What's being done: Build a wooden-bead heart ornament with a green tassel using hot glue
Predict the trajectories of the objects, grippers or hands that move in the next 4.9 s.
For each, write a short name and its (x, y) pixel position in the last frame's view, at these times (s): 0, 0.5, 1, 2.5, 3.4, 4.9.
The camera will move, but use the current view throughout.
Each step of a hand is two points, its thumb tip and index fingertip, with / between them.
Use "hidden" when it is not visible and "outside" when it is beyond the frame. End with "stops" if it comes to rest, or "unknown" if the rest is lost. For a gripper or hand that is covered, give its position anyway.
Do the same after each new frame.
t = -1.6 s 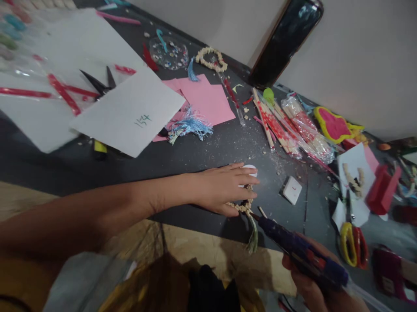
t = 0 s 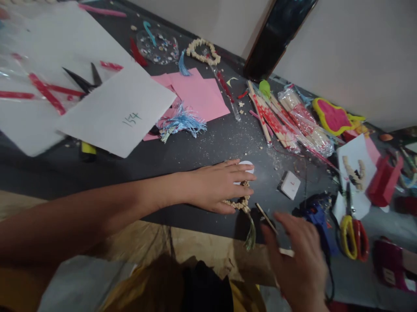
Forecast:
right hand: (272, 225)/(279, 213) (247, 214)/(248, 210) (245, 214)/(246, 212) (245, 216)/(246, 215) (246, 214)/(246, 211) (250, 217)/(244, 211)

